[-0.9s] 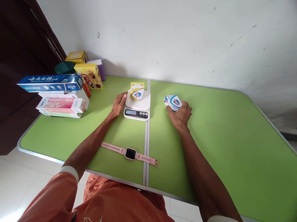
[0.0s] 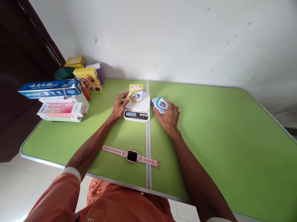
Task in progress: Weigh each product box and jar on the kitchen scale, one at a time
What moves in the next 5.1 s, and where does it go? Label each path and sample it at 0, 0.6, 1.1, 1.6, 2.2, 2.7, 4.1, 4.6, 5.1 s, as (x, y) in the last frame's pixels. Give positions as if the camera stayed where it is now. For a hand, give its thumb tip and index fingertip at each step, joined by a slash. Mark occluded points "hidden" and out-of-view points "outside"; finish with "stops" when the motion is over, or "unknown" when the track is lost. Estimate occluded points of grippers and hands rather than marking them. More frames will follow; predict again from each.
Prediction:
yellow and white soap box: (136, 93) (135, 93) (137, 94) (112, 96) (54, 112) (57, 107) (55, 106) stops
blue and white soap box: (160, 105) (159, 104) (159, 106) (159, 106) (159, 106) (160, 106) (144, 92) stops
left hand: (129, 97)/(130, 93) (129, 97)/(129, 93) (138, 96)/(131, 84) (113, 100)/(109, 93) (45, 106)/(38, 110) (57, 110)/(46, 108) (146, 88)/(142, 85) (145, 91)/(143, 83) (125, 86)/(130, 86)
right hand: (155, 109)/(162, 104) (155, 109)/(162, 103) (155, 109)/(163, 103) (154, 109)/(163, 103) (154, 109)/(162, 103) (154, 109)/(162, 103) (140, 99)/(148, 86) (141, 96)/(144, 91) (153, 98)/(151, 94)

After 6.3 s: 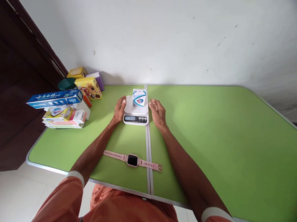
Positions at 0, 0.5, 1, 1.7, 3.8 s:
blue and white soap box: (139, 98) (139, 98) (131, 96) (50, 113) (53, 109)
long blue toothpaste box: (55, 99) (55, 99) (55, 99) (55, 99) (103, 79)
left hand: (124, 99)/(127, 97) (151, 98)/(132, 85) (136, 102)/(127, 94) (56, 119)/(55, 103) (77, 78)/(67, 64)
right hand: (150, 102)/(148, 101) (151, 101)/(148, 102) (145, 101)/(144, 99) (97, 123)/(97, 119) (123, 93)/(129, 76)

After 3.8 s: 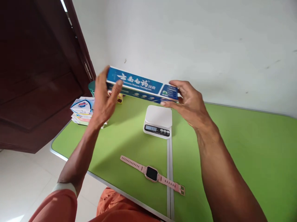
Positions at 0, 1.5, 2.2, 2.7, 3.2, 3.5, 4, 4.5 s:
long blue toothpaste box: (142, 86) (163, 112) (163, 112) (163, 112) (163, 112) (163, 111) (158, 109) (225, 102)
right hand: (157, 102)/(164, 86) (195, 116)/(182, 114) (196, 117)/(181, 114) (196, 117)/(182, 116) (190, 116)/(192, 112) (169, 117)/(183, 104) (161, 116)/(160, 107) (218, 115)/(215, 102)

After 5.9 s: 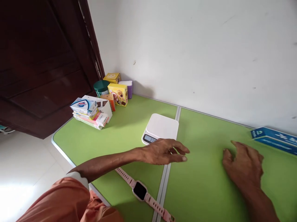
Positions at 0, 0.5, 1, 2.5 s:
yellow and white soap box: (85, 114) (85, 114) (87, 115) (129, 119)
blue and white soap box: (83, 105) (83, 105) (84, 105) (163, 123)
left hand: (189, 162)/(189, 155) (103, 125)/(107, 121) (78, 107)/(78, 99) (129, 125)/(124, 116)
right hand: (225, 146)/(226, 132) (127, 122)/(131, 113) (87, 118)/(90, 99) (162, 130)/(169, 120)

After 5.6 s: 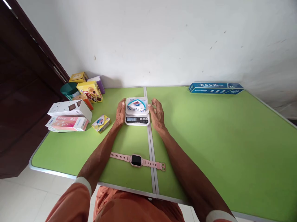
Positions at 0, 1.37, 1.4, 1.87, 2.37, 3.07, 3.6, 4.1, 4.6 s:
yellow and white soap box: (101, 123) (101, 123) (101, 123) (101, 123) (101, 123) (103, 122) (120, 115) (138, 103) (136, 104)
blue and white soap box: (137, 105) (193, 96) (196, 96) (208, 95) (209, 95) (212, 94) stops
right hand: (149, 105)/(150, 98) (196, 102)/(191, 93) (199, 102)/(193, 93) (216, 98)/(209, 91) (211, 98)/(208, 95) (126, 131)/(122, 133) (134, 120)/(132, 115) (143, 106)/(143, 101) (150, 103)/(150, 100)

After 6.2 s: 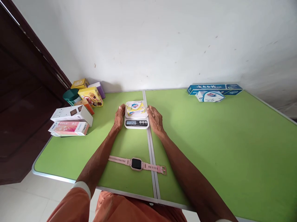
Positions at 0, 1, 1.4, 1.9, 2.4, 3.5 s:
yellow and white soap box: (135, 108) (136, 108) (135, 106) (173, 96) (215, 88) hidden
left hand: (120, 105)/(128, 104) (130, 108)/(126, 102) (132, 114)/(131, 105) (168, 103)/(169, 93) (208, 94)/(209, 84) (98, 127)/(98, 123)
right hand: (148, 107)/(144, 110) (145, 108)/(146, 103) (138, 113)/(137, 100) (176, 104)/(175, 91) (220, 95)/(220, 83) (114, 129)/(111, 125)

